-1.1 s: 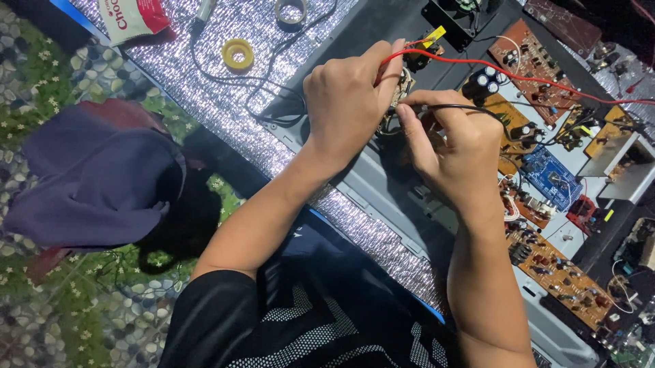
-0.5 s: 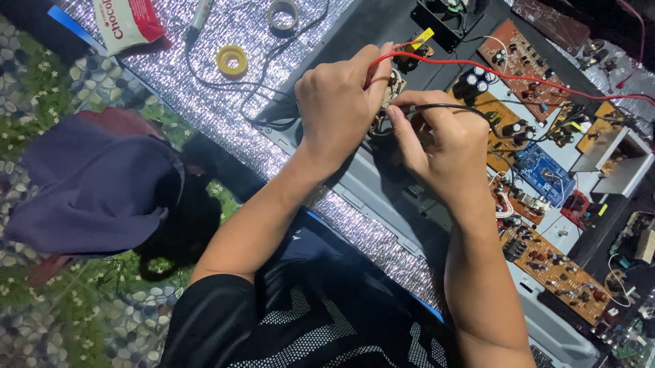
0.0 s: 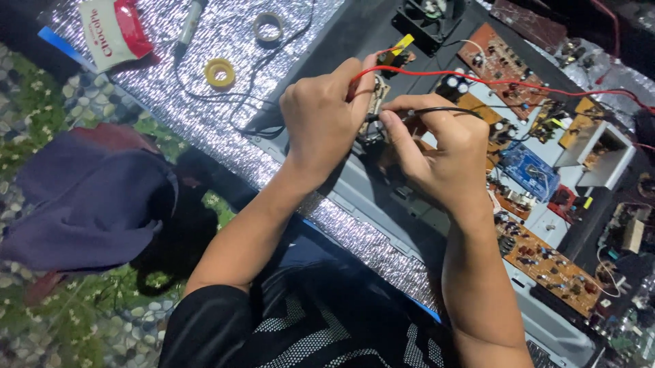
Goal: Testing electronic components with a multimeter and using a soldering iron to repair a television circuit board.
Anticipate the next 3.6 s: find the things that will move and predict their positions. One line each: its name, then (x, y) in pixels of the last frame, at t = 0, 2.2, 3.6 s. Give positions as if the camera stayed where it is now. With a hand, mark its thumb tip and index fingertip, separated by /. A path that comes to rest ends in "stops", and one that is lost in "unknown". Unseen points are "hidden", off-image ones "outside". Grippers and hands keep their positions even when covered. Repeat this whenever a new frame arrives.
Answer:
red multimeter probe with lead: (355, 84) outside hidden
black multimeter probe with lead: (403, 113) outside hidden
left hand: (371, 65)/(347, 101) (365, 318)/(343, 312) (324, 237)/(317, 240)
right hand: (387, 111)/(397, 130) outside unknown

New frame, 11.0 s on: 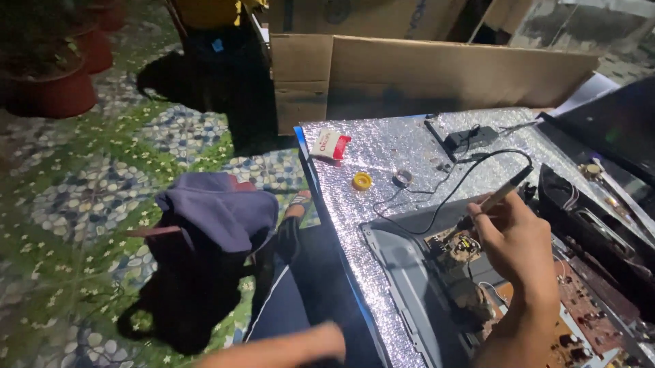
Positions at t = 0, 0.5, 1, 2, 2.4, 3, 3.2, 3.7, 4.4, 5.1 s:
corded soldering iron: (483, 208) (478, 210) (477, 208) (475, 209) (484, 208) (485, 205) (486, 204) (521, 205) (513, 208) (549, 205)
left hand: (306, 267)/(302, 273) (261, 169)/(253, 169) (274, 118)/(272, 126) (303, 142)/(297, 140) (299, 122)/(301, 131) (295, 124)/(298, 132) stops
right hand: (473, 209)/(476, 209) (465, 214)/(471, 213) (463, 211)/(468, 209) (465, 213)/(469, 212) (470, 211)/(474, 209) (471, 205)/(473, 212) (472, 203)/(476, 207) (507, 198)/(510, 203) (500, 204)/(502, 207) (539, 200)/(538, 203)

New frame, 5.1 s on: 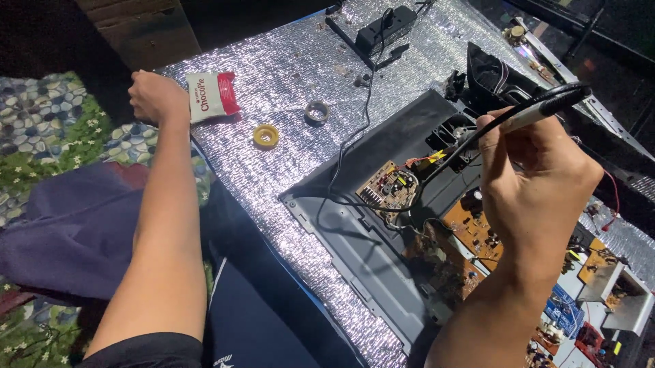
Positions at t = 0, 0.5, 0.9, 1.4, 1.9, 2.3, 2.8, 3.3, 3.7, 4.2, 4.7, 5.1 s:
corded soldering iron: (501, 125) (494, 126) (494, 126) (491, 126) (492, 126) (495, 125) (495, 126) (494, 127) (499, 127) (497, 128) (511, 128) (566, 110)
left hand: (139, 75)/(153, 82) (140, 76)/(153, 82) (140, 75)/(153, 82) (140, 76)/(152, 82) (140, 75)/(153, 81) (141, 75)/(152, 80) (147, 75)/(157, 76) (147, 62)/(153, 73) stops
right hand: (488, 119)/(487, 124) (479, 121)/(477, 126) (482, 119)/(479, 126) (479, 119)/(474, 122) (482, 121)/(474, 123) (484, 122)/(476, 124) (482, 122)/(476, 128) (483, 124)/(476, 126) (482, 118)/(479, 125) (480, 122)/(479, 130) (509, 117)/(505, 124) (563, 99)/(559, 107)

